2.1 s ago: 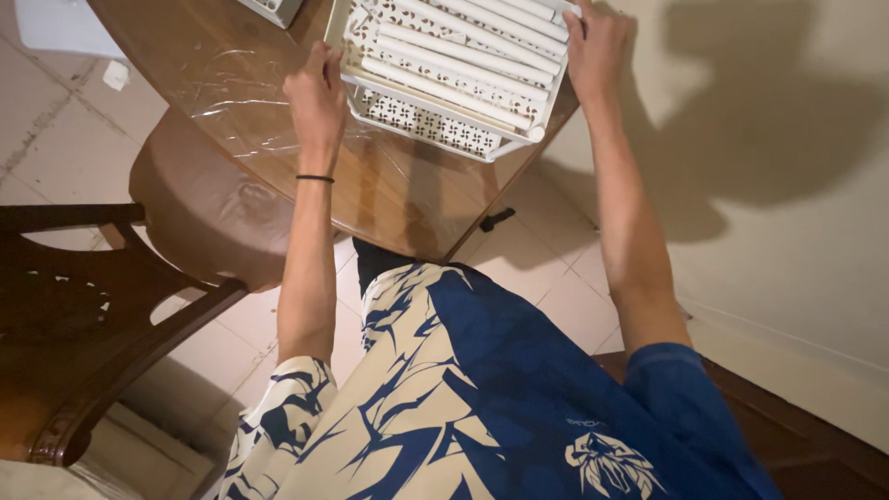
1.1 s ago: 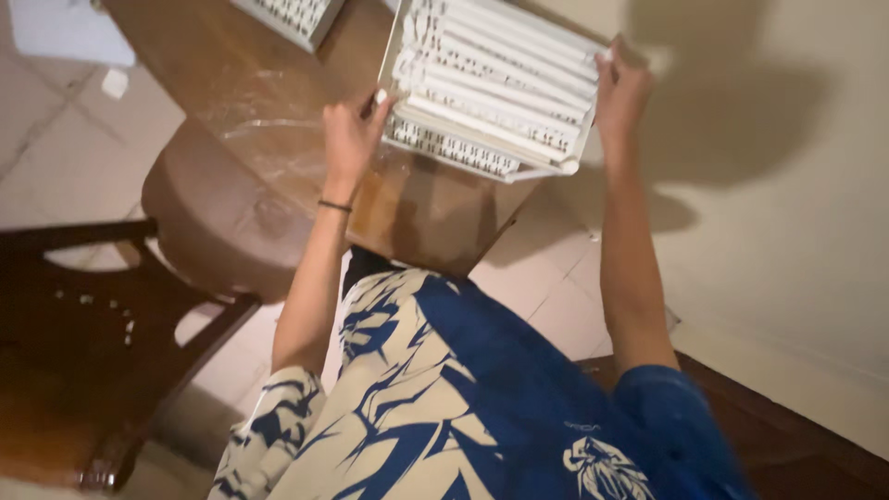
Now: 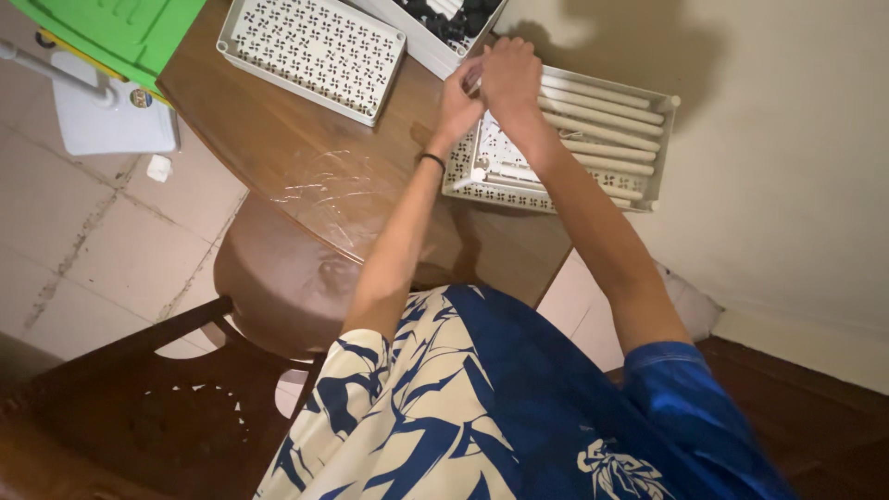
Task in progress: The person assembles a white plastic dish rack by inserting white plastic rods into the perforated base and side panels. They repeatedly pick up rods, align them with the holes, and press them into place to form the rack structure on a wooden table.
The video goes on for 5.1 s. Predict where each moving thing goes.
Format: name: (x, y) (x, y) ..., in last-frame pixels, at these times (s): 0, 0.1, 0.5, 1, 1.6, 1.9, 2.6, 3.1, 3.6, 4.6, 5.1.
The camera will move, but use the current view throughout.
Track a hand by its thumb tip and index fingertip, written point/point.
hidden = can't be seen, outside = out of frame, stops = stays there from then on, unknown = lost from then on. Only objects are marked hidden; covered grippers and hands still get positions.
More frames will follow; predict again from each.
white two-tier plastic rack: (569, 136) (567, 136) (565, 136) (565, 139) (568, 142) (565, 129) (563, 128) (563, 128) (553, 129) (526, 105) (536, 95)
left hand: (496, 89)/(490, 54) (493, 88)/(489, 56) (486, 83)/(485, 56) (487, 90)/(483, 59) (501, 88)/(484, 52) (499, 85)/(477, 54) (486, 80)/(485, 70) (481, 80)/(481, 87) (475, 76)/(472, 73) (604, 176)/(610, 165) (579, 129)/(587, 101)
right hand: (488, 49)/(504, 54) (487, 46)/(501, 53) (474, 55)/(493, 57) (478, 59)/(497, 52) (487, 107)/(507, 113) (460, 156)/(483, 142) (466, 156)/(481, 144) (461, 152)/(481, 141) (525, 154)/(541, 145) (619, 161)/(631, 168) (647, 163)/(646, 158)

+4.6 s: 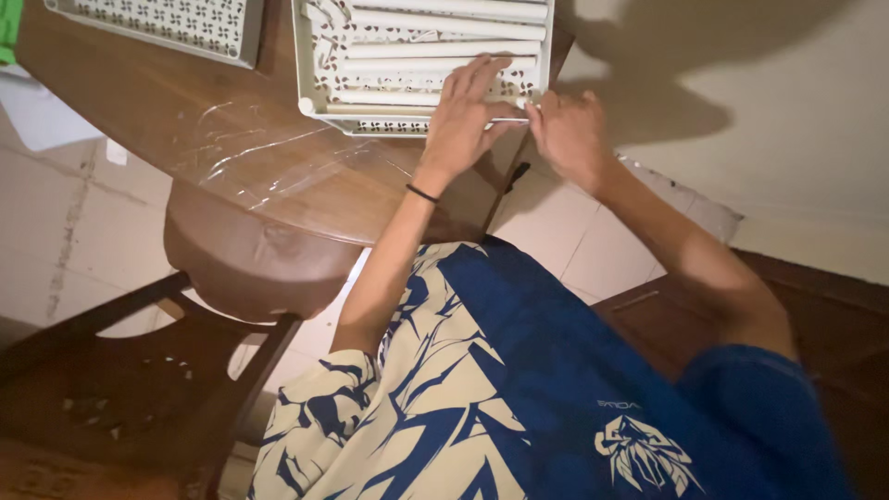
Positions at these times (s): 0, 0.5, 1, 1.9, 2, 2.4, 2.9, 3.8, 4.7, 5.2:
white two-tier plastic rack: (424, 53) (480, 23) (454, 26) (385, 27) (382, 37) (389, 50) (408, 53) (404, 22) stops
white perforated plastic tray: (160, 19) (160, 19) (160, 19) (160, 19) (160, 19) (160, 19) (160, 19) (217, 28) (288, 124) (339, 150)
left hand: (511, 131)/(516, 117) (463, 83)/(461, 49) (321, 100)/(332, 80) (357, 82)/(359, 89) (355, 82)/(358, 86) (353, 88)/(356, 89) (381, 46)/(363, 25) (265, 81)/(248, 30) (368, 229)/(368, 201) (284, 168)/(275, 169)
right hand: (529, 108)/(546, 113) (564, 104)/(567, 96) (522, 114)/(535, 89) (546, 97)/(525, 79) (545, 92)/(526, 76) (549, 91)/(528, 78) (557, 58)/(567, 34) (481, 196)/(484, 189) (392, 191)/(397, 194) (418, 177)/(424, 184)

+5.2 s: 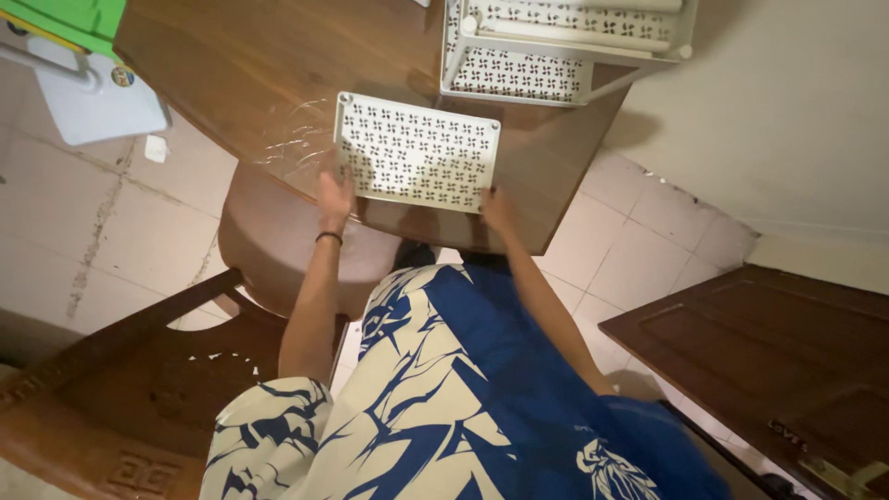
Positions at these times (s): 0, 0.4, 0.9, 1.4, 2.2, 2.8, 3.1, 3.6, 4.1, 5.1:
white perforated plastic tray: (417, 153) (483, 152) (511, 164) (511, 164) (511, 164) (511, 164) (495, 165) (492, 153) (510, 154) (537, 155)
white plastic rod: hidden hidden hidden hidden (543, 9) (572, 208) (615, 196) (601, 219) (611, 231) (593, 221)
left hand: (351, 167)/(341, 167) (417, 179)/(401, 150) (450, 131)/(450, 110) (516, 44)/(520, 31) (507, 45)/(513, 14) (536, 214)/(549, 200) (466, 218)/(468, 200) (452, 203)/(447, 189) (557, 220)/(566, 203) (572, 224)/(570, 215)
right hand: (480, 182)/(483, 190) (543, 178)/(546, 187) (592, 153)/(606, 144) (601, 146)/(613, 134) (594, 187)/(601, 170) (600, 205)/(588, 201) (643, 206)/(641, 199) (612, 233)/(623, 227) (615, 244)/(628, 236) (596, 229)/(591, 211)

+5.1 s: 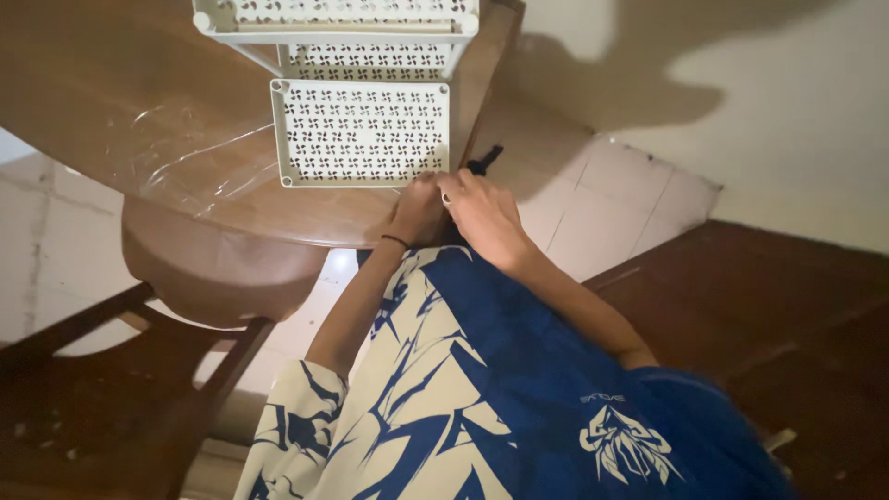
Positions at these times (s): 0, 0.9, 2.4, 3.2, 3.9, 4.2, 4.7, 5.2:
white perforated plastic tray: (363, 133) (365, 127) (371, 115) stops
white plastic rod: (447, 196) (448, 173) (463, 153) (480, 148) stops
left hand: (451, 202)/(448, 194) (445, 182)/(448, 170) (409, 168)/(408, 165) (404, 162)/(406, 159) (374, 167)/(364, 161) stops
right hand: (451, 204)/(444, 186) (454, 184)/(460, 185) (457, 161)/(458, 162) (465, 163)/(463, 163) (457, 168)/(458, 167) (458, 171)/(457, 167) (466, 167)/(468, 167) (453, 160)/(452, 158)

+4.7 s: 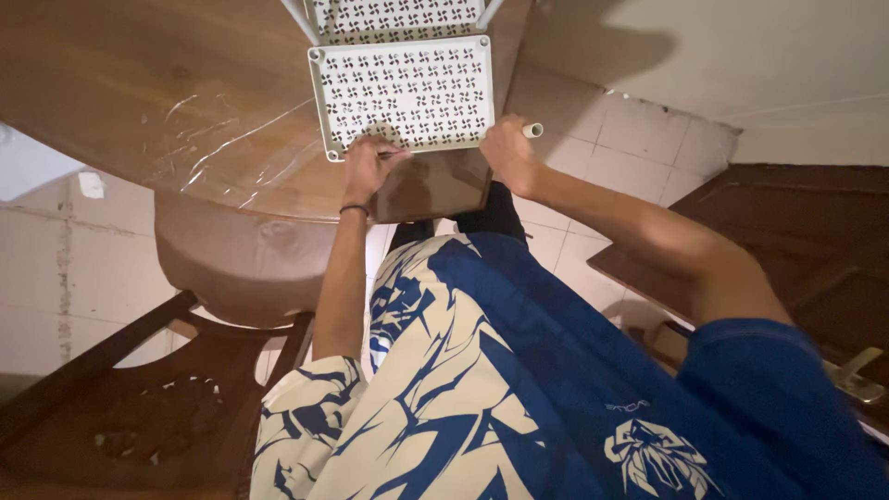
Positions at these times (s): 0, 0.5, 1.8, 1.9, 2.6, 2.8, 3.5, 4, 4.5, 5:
white perforated plastic tray: (403, 96) (401, 96) (410, 121) (416, 131) (425, 136) (425, 138) (423, 87) (418, 95) (414, 94) (409, 93)
white plastic rod: (520, 135) (518, 133) (519, 125) (523, 120) (552, 118) (553, 118) (539, 119) (541, 118) (550, 125) (538, 122)
left hand: (407, 155)/(395, 151) (410, 155)/(397, 152) (352, 122)/(323, 98) (353, 134)/(331, 134) (527, 134)/(517, 118) (520, 130)/(508, 125) (451, 150)/(452, 131) (394, 162)/(386, 157) (391, 163)/(385, 160) (393, 157)/(387, 141)
right hand: (507, 148)/(510, 148) (493, 142)/(491, 140) (545, 101)/(519, 118) (543, 97)/(522, 110) (563, 123)/(566, 102) (561, 123)/(565, 102) (525, 126)/(533, 122) (527, 142)/(528, 141) (526, 140)/(527, 142) (510, 141)/(512, 137)

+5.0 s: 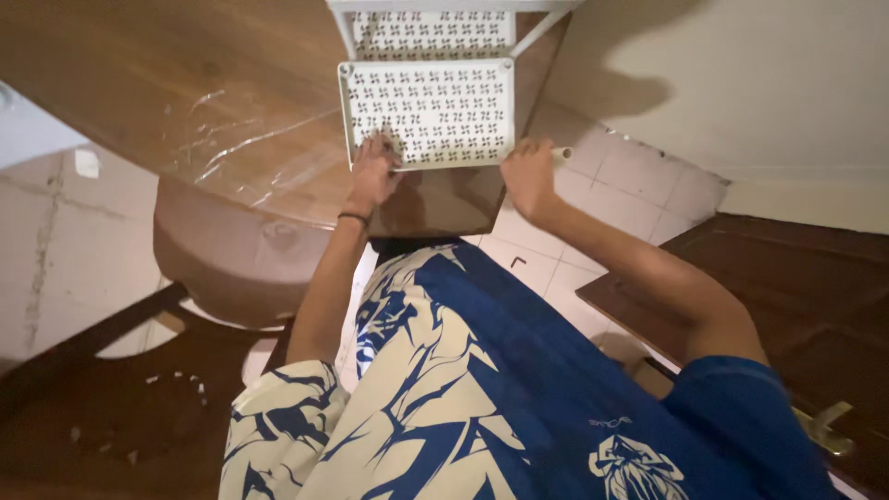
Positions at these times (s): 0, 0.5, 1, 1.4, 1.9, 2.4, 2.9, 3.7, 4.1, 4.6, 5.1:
white plastic rod: (550, 154) (540, 152) (533, 148) (531, 152) (531, 155) (527, 157) (528, 149) (545, 169) stops
white plastic rod: hidden hidden hidden hidden hidden hidden hidden outside outside (620, 131) (576, 156)
left hand: (405, 172)/(401, 157) (434, 175)/(440, 134) (431, 173)/(438, 134) (441, 170)/(437, 133) (439, 170)/(436, 133) (441, 169)/(434, 133) (420, 133)/(417, 129) outside outside (575, 141)/(594, 118) (445, 190)/(453, 167)
right hand: (521, 170)/(523, 166) (526, 169)/(523, 168) (517, 162)/(511, 157) (511, 162)/(517, 154) (508, 164)/(507, 166) (489, 163)/(494, 157) (508, 204)/(500, 210) (582, 149)/(572, 145) (617, 151)/(616, 142) (665, 142)/(647, 131) (597, 156)/(582, 154)

